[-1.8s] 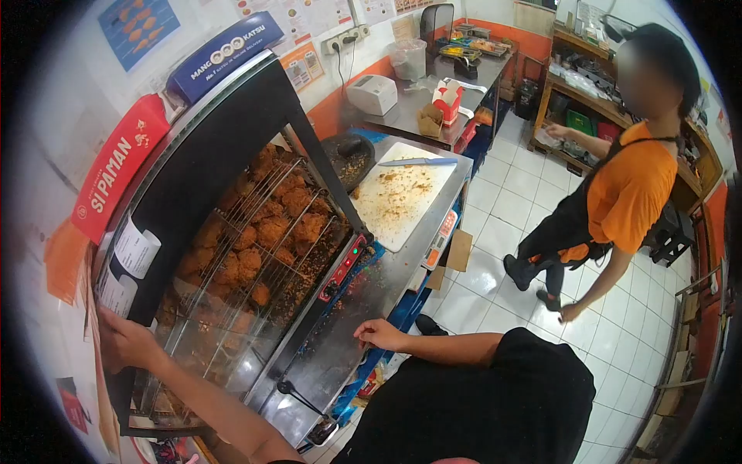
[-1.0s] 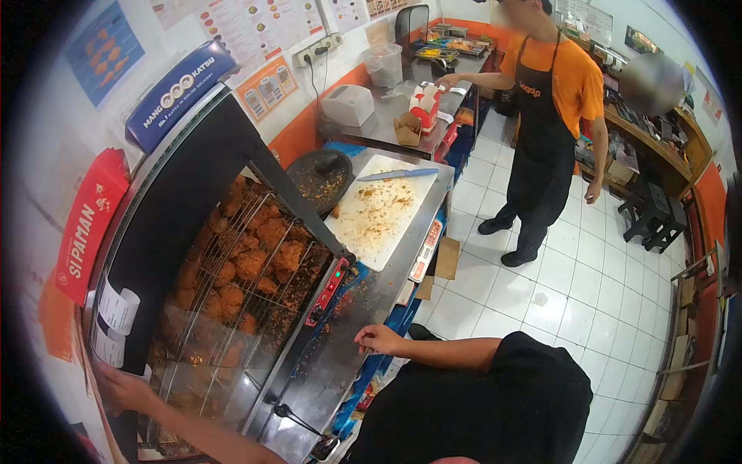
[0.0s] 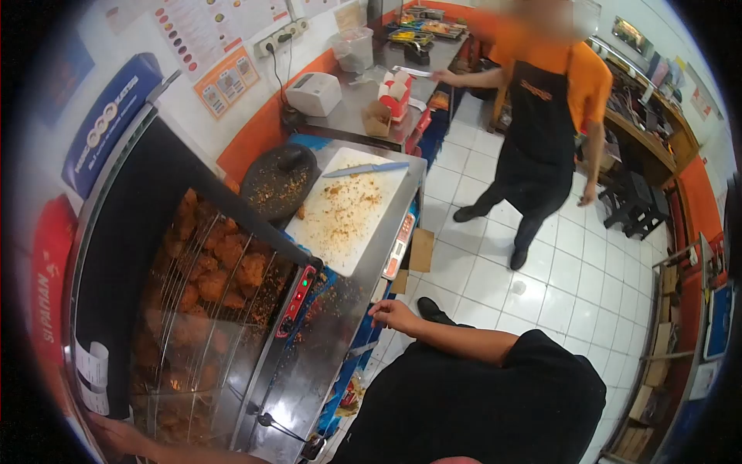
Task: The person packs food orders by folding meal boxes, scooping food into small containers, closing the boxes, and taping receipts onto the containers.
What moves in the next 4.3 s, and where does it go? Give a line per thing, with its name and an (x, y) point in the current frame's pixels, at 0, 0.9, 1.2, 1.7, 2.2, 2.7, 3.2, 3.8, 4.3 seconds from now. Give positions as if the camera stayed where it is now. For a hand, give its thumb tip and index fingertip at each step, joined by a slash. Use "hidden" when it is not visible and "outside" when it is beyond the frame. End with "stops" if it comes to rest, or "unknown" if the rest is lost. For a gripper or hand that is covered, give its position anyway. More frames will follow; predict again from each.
brown paper meal box: (377, 118) (377, 118) (377, 118) (377, 118) (377, 118) (377, 118) (370, 119) (374, 106) (366, 107)
left hand: (91, 416)/(82, 410) (101, 375)/(93, 377) (112, 432)/(107, 436) (156, 286)/(153, 282) (369, 191)/(371, 185) (412, 128)/(395, 126) (401, 118)/(372, 125) (396, 102)/(372, 109) (409, 110)/(395, 113)
right hand: (375, 315)/(370, 315) (419, 193)/(415, 194) (417, 191)/(412, 192) (373, 191)/(372, 195) (412, 141)/(407, 141) (429, 84)/(426, 84) (427, 84)/(426, 84) (406, 94)/(403, 91) (423, 82)/(422, 85)

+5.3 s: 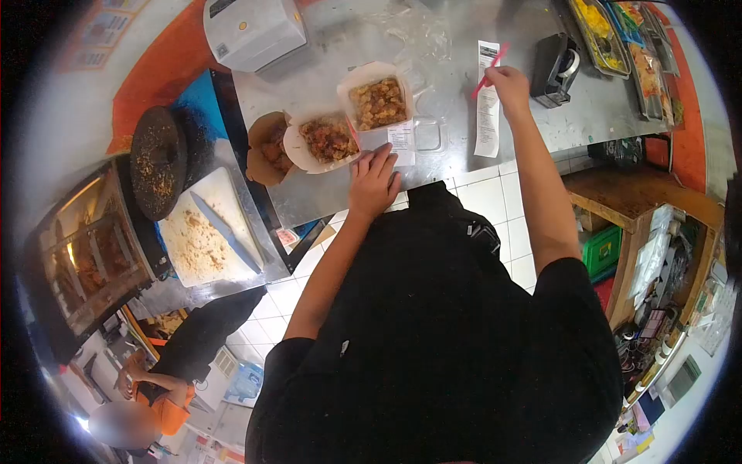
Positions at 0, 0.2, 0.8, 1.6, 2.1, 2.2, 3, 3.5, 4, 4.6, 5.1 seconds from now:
brown paper meal box: (270, 148) (270, 148) (270, 148) (270, 148) (270, 148) (270, 148) (270, 164) (304, 240) (385, 225) (534, 127) (536, 128)
red pen: (490, 70) (472, 135) (440, 157) (429, 158) (431, 160) (440, 155) (481, 83) stops
left hand: (398, 176)/(395, 157) (398, 176)/(393, 157) (396, 178)/(393, 158) (395, 177)/(392, 157) (394, 176)/(389, 161) (390, 178)/(387, 164) (259, 191)/(259, 179) (281, 266)/(271, 244) (355, 240)/(347, 210) (513, 129)/(509, 105) (517, 125)/(513, 116)
right hand: (486, 76)/(487, 80) (469, 133)/(464, 132) (425, 154)/(421, 144) (415, 155)/(410, 145) (415, 160)/(411, 152) (423, 153)/(419, 148) (404, 159)/(404, 156) (312, 233)/(311, 206) (408, 225)/(404, 190) (557, 145)/(557, 118) (555, 152)/(542, 128)

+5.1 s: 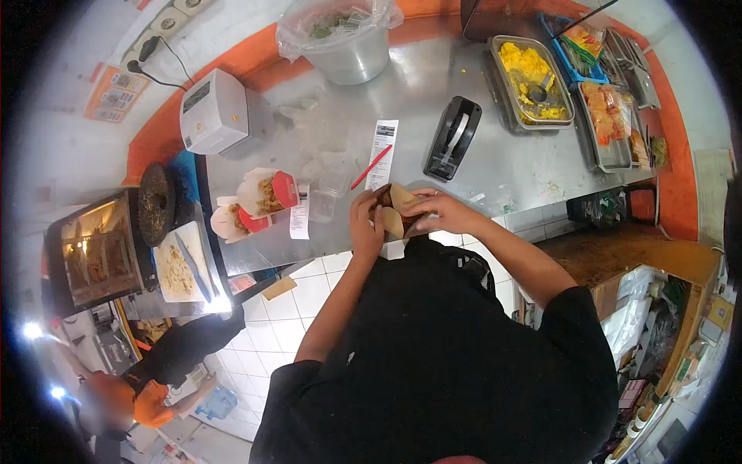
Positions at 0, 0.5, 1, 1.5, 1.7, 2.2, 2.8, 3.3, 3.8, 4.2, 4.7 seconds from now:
brown paper meal box: (397, 210) (402, 213) (409, 212) (411, 221) stops
left hand: (381, 208)/(378, 199) (388, 223)/(392, 204) (405, 226)/(403, 195) (404, 225)/(396, 210) (401, 231)/(398, 212) (399, 230)/(397, 223) (399, 227)/(398, 220) (399, 226)/(397, 221) (400, 220)/(391, 204) (401, 221)/(389, 205) (409, 248)/(391, 206)
right hand: (419, 231)/(404, 209) (411, 215)/(414, 204) (426, 225)/(421, 207) (427, 221)/(419, 208) (419, 224)/(413, 211) (408, 227)/(409, 220) (407, 227)/(408, 222) (406, 228)/(404, 224) (408, 222)/(407, 212) (406, 209)/(408, 205) (450, 150)/(461, 152)

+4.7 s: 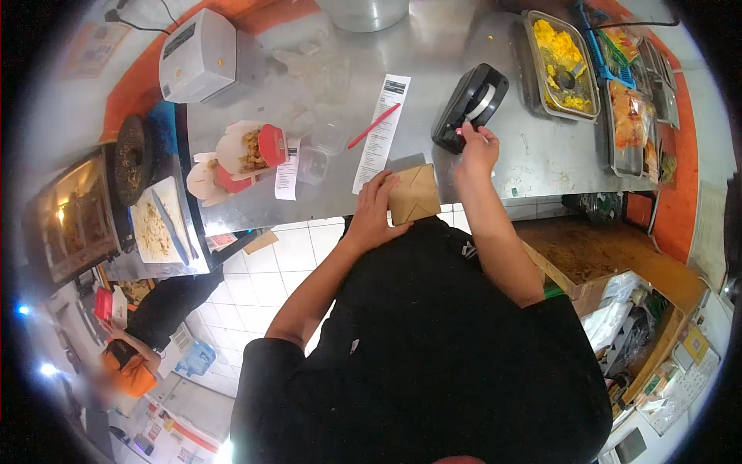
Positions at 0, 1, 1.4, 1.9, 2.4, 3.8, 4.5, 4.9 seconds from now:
brown paper meal box: (413, 194) (414, 192) (415, 191) (409, 191) (406, 188) (418, 169) (412, 163) (412, 163)
left hand: (409, 224)/(395, 176) (407, 218)/(399, 173) (404, 219)/(403, 173) (401, 218)/(403, 187) (402, 223)/(411, 196) (405, 207)/(420, 189) (342, 279)/(346, 270) (368, 267)/(368, 259)
right hand: (469, 122)/(479, 125) (459, 159)/(457, 160) (460, 168)/(460, 172) (411, 189)/(421, 177) (412, 194)/(430, 180) (396, 319)/(402, 314) (414, 350)/(416, 346) (436, 341)/(438, 336)

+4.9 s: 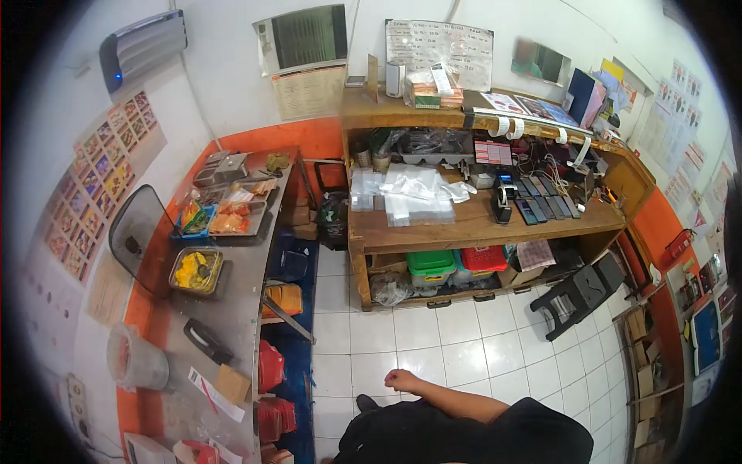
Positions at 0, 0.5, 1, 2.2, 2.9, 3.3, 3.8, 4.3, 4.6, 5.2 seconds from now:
left hand: (336, 434)/(332, 433) (330, 336)/(329, 334) (397, 300)/(396, 297) (445, 201)/(442, 195) (508, 124)/(505, 113) (506, 123)/(504, 114) (500, 120)/(502, 113) (502, 124)/(504, 113) (501, 124)/(503, 113) (503, 126)/(494, 121)
right hand: (383, 385)/(385, 382) (433, 321)/(432, 320) (507, 285)/(506, 285) (522, 130)/(524, 131) (522, 129)/(525, 129) (521, 130)/(523, 130) (521, 130)/(523, 130) (521, 129)/(523, 130) (522, 128)/(524, 128) (522, 127)/(521, 120)

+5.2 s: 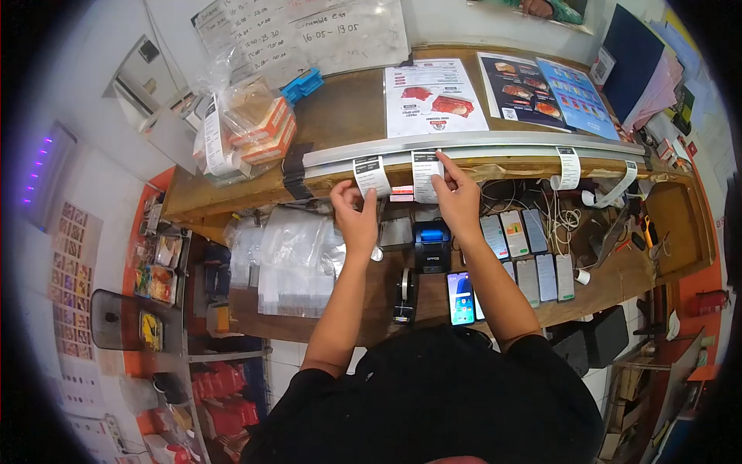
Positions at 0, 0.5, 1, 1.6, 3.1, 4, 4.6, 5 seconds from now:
curled white order receipt: (371, 176) (395, 209) (504, 90) (538, 57) hidden hidden hidden hidden
metal food scoop: hidden hidden hidden hidden (129, 374) (120, 342) stops
left hand: (372, 191)/(351, 182) (386, 190)/(368, 172) (381, 247)/(374, 232) (355, 298)/(350, 289) (210, 433)/(205, 429) (149, 363)/(149, 361) (153, 350)/(153, 347) (151, 350)/(151, 348)
right hand: (434, 180)/(439, 155) (412, 203)/(414, 188) (506, 120)/(512, 64) (535, 68)/(540, 39) (196, 357)/(192, 348) (146, 327)/(145, 327) (151, 336)/(151, 336) (149, 337)/(150, 337)

